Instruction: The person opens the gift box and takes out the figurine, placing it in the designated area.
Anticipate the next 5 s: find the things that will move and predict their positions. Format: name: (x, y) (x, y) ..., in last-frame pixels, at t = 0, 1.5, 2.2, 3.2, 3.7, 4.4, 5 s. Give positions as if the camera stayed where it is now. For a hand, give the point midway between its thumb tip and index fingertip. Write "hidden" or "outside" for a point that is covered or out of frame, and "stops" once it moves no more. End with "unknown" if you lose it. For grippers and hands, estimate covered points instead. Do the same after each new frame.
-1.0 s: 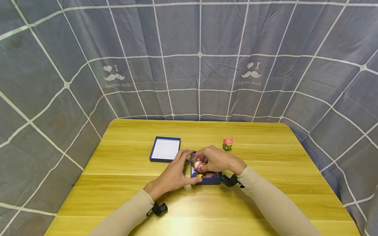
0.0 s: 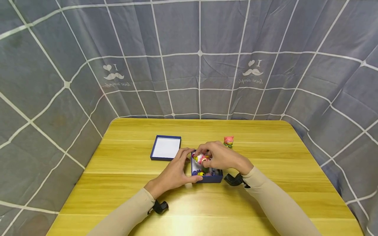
red, white and yellow figurine: (203, 159) (216, 157) (225, 154) (237, 149) (241, 148) (244, 144) (243, 141)
right hand: (197, 161) (208, 157) (219, 156) (231, 151) (236, 150) (240, 146) (240, 144)

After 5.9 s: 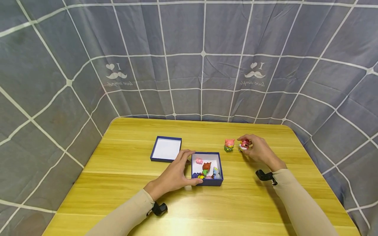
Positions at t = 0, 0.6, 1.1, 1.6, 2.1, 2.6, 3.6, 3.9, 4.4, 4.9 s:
right hand: (239, 146) (239, 145) (240, 143) (238, 142) (231, 146) (221, 158) (213, 175) (210, 176) (213, 176) (213, 174)

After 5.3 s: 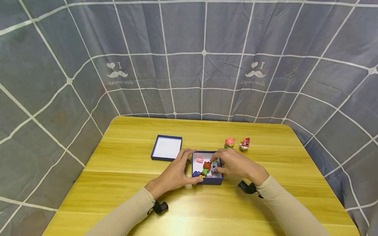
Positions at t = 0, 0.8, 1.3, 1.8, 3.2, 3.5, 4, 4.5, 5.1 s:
light blue figurine: (215, 167) (216, 167) (214, 162) (217, 161) (225, 163) (228, 162) (232, 164) stops
right hand: (211, 167) (213, 165) (212, 161) (214, 162) (223, 164) (226, 163) (230, 163) stops

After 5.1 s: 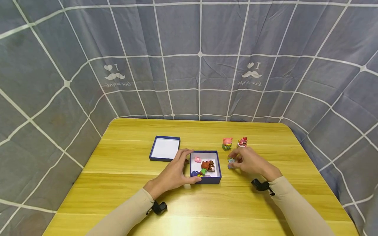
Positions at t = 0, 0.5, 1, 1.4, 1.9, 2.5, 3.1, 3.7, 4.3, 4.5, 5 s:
right hand: (227, 163) (226, 164) (225, 164) (225, 164) (224, 159) (214, 159) (206, 162) (201, 167) (200, 168) stops

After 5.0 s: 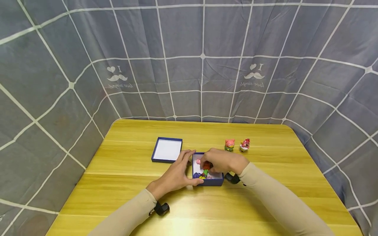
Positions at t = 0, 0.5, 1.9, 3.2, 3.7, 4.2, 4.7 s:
reddish-brown and green figurine: (207, 168) (206, 168) (207, 166) (208, 155) (215, 153) (227, 152) (236, 151)
right hand: (204, 172) (203, 171) (204, 168) (202, 157) (209, 155) (220, 152) (230, 152)

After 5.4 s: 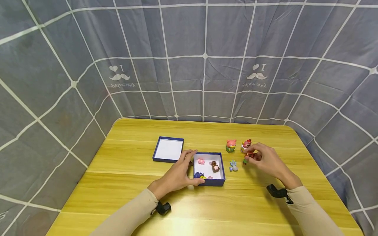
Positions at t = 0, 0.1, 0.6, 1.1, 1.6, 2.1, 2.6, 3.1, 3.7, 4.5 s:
right hand: (243, 156) (244, 156) (243, 160) (244, 161) (244, 160) (245, 156) (230, 157) (211, 164) (199, 171) (198, 176)

